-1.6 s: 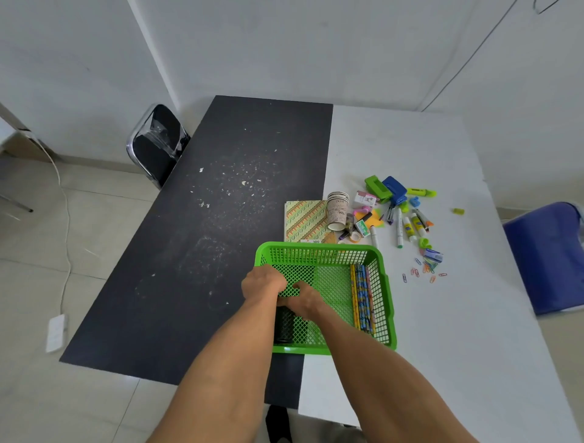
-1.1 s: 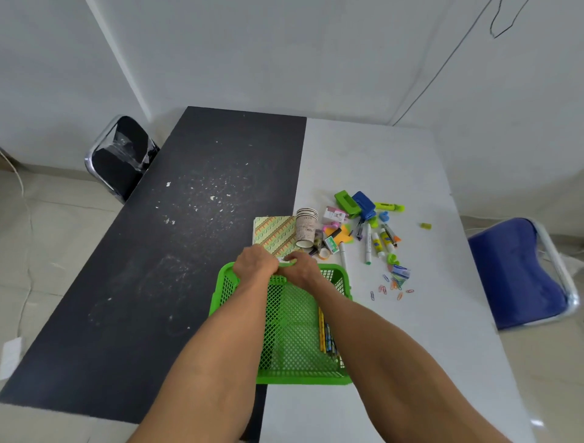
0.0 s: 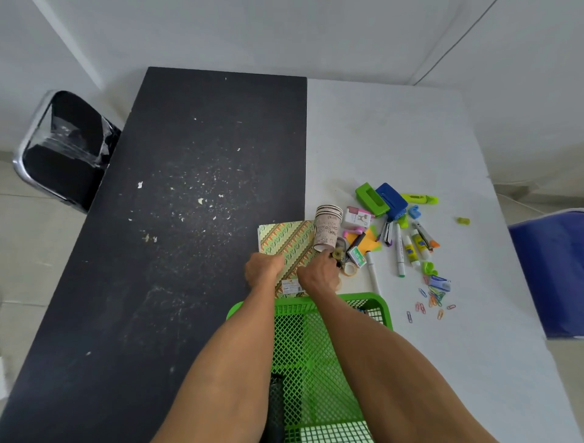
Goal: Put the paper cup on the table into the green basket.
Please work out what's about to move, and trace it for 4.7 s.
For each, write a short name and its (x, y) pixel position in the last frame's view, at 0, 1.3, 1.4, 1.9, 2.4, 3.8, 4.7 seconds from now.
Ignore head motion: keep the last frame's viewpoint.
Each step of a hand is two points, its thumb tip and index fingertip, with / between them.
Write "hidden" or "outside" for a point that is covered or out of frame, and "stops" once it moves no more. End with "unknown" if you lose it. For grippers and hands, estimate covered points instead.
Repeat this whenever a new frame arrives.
green and tan patterned notebook: (289, 256) (284, 246) (293, 255) (326, 337) (324, 358) (299, 369) (319, 350)
stack of paper cups: (327, 228) (327, 228) (327, 228) (327, 228) (327, 228) (327, 228) (220, 441)
left hand: (279, 261)/(268, 267) (285, 268)/(248, 265) (295, 282)/(253, 275) (325, 379)/(301, 368) (323, 395)/(303, 382) (282, 387)/(286, 376) outside
right hand: (304, 271)/(325, 257) (306, 276)/(317, 257) (319, 291)/(329, 271) (369, 379)/(372, 354) (354, 403)/(368, 392) (327, 403)/(323, 365) outside

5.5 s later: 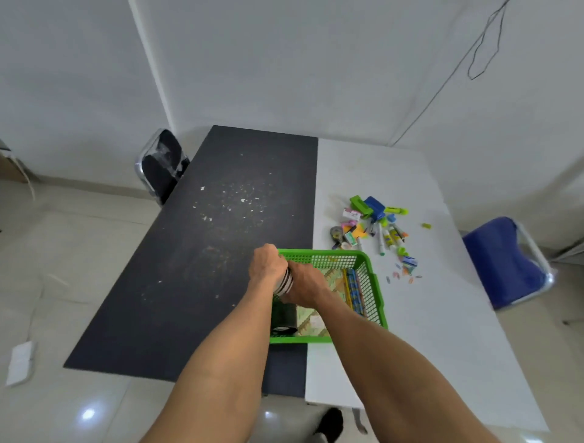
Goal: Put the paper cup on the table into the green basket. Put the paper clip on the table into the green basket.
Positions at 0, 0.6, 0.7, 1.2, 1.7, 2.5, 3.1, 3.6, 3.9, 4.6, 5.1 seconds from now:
stack of paper cups: (288, 280) (326, 304) (323, 308) (318, 317) (314, 324) (328, 330) stops
left hand: (278, 256)/(275, 256) (300, 289)/(295, 288) (300, 290)/(295, 291) (296, 299)/(291, 303) (298, 298)/(290, 300) (306, 283)/(293, 285) (340, 257)/(327, 258) (359, 240)/(348, 243) (358, 237)/(350, 241) (356, 217)/(354, 224) (344, 220)/(340, 226)
right hand: (279, 296)/(283, 271) (315, 324)/(314, 297) (312, 328)/(311, 300) (302, 331)/(307, 305) (295, 324)/(305, 312) (293, 311)/(306, 296) (337, 278)/(346, 267) (369, 257)/(374, 250) (370, 253)/(375, 249) (366, 245)/(371, 244) (356, 237)/(358, 227)

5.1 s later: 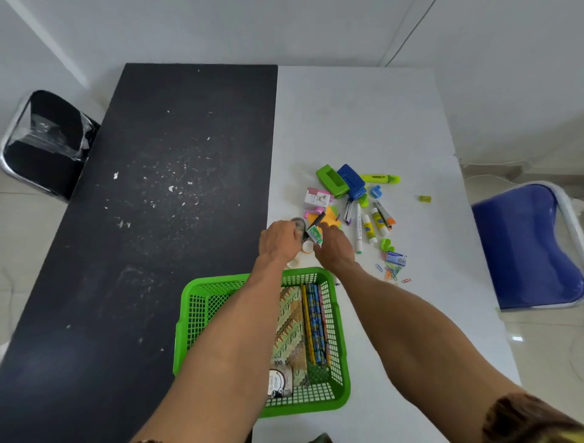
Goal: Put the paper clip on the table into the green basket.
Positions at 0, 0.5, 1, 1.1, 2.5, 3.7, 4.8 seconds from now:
small green and white box: (316, 235) (311, 233) (313, 233) (315, 231) (298, 375) stops
left hand: (296, 227)/(292, 233) (281, 227)/(279, 234) (280, 228)/(278, 235) (279, 227)/(277, 234) (297, 249)/(289, 251) (286, 239)/(280, 241) (289, 219)/(288, 220)
right hand: (317, 244)/(321, 226) (319, 242)/(316, 224) (321, 242)/(317, 225) (322, 240)/(320, 222) (300, 368)/(298, 363) (300, 314)/(301, 308) (349, 236)/(348, 234)

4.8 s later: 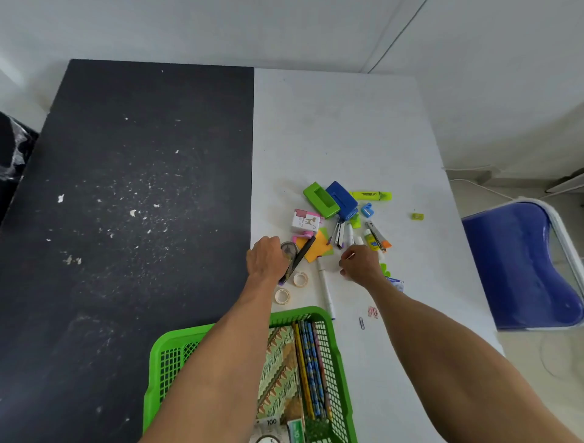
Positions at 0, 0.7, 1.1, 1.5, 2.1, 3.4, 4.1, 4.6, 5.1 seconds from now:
small blue and white box: (395, 284) (385, 284) (378, 282) (332, 318) (300, 437) stops
left hand: (277, 248)/(276, 250) (285, 257)/(280, 250) (283, 267)/(276, 260) (287, 296)/(277, 292) (288, 315)/(281, 312) (284, 315)/(274, 310) (335, 296)/(330, 286) (331, 288)/(326, 285) (325, 293)/(320, 289)
right hand: (344, 265)/(343, 263) (384, 295)/(393, 280) (383, 287)/(389, 273) (327, 326)/(332, 318) (295, 429)/(302, 419) (311, 437)/(289, 422) (372, 338)/(366, 328) (381, 332)/(370, 329) (380, 345)/(374, 338)

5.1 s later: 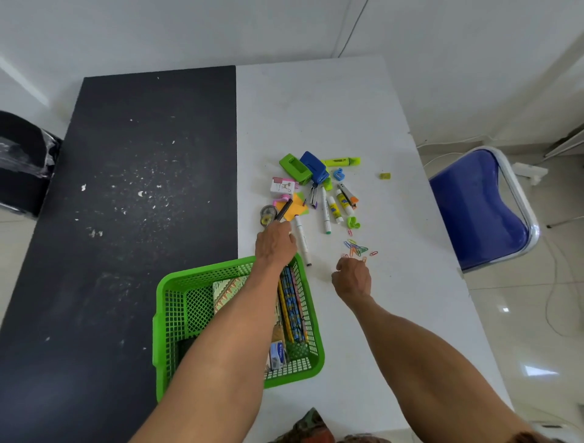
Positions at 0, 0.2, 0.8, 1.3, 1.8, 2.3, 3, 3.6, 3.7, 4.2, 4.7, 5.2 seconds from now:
pink paper clips: (345, 258) (345, 258) (345, 258) (345, 258) (345, 258) (345, 258) (338, 257) (343, 257) (343, 257) (329, 254) hidden hidden
left hand: (290, 231)/(288, 231) (280, 242)/(277, 239) (272, 287)/(267, 281) (262, 293)/(261, 292) (301, 256)/(299, 250) (325, 245)/(323, 238) (316, 243)/(314, 236) (317, 243)/(314, 236) (317, 242)/(315, 235) (302, 246)/(302, 240) (266, 309)/(265, 307) (257, 322)/(260, 315)
right hand: (344, 276)/(340, 273) (334, 276)/(330, 270) (295, 347)/(292, 340) (297, 353)/(294, 344) (337, 281)/(329, 275) (373, 274)/(365, 266) (352, 261)/(343, 259) (356, 263)/(349, 263) (355, 264)/(350, 262) (334, 262)/(329, 256) (289, 332)/(287, 328) (296, 354)/(294, 348)

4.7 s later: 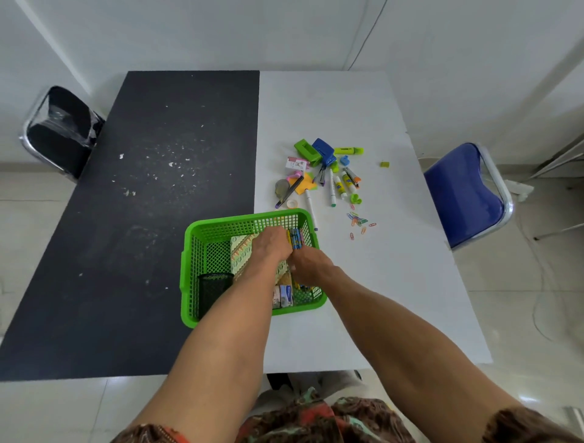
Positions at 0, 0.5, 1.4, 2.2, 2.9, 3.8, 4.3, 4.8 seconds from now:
orange paper clip: (352, 236) (352, 236) (361, 218) (360, 214) (301, 212) hidden hidden hidden
left hand: (282, 244)/(280, 245) (273, 255)/(276, 253) (340, 212)/(340, 208) (335, 210)/(335, 207) (280, 223)/(279, 220) (276, 235)/(275, 233) (322, 212)/(321, 208) (341, 209)/(339, 205)
right hand: (300, 266)/(297, 266) (303, 289)/(302, 287) (354, 230)/(354, 223) (359, 233)/(354, 231) (305, 222)/(303, 221) (295, 268)/(294, 271) (344, 228)/(338, 228) (371, 229)/(364, 222)

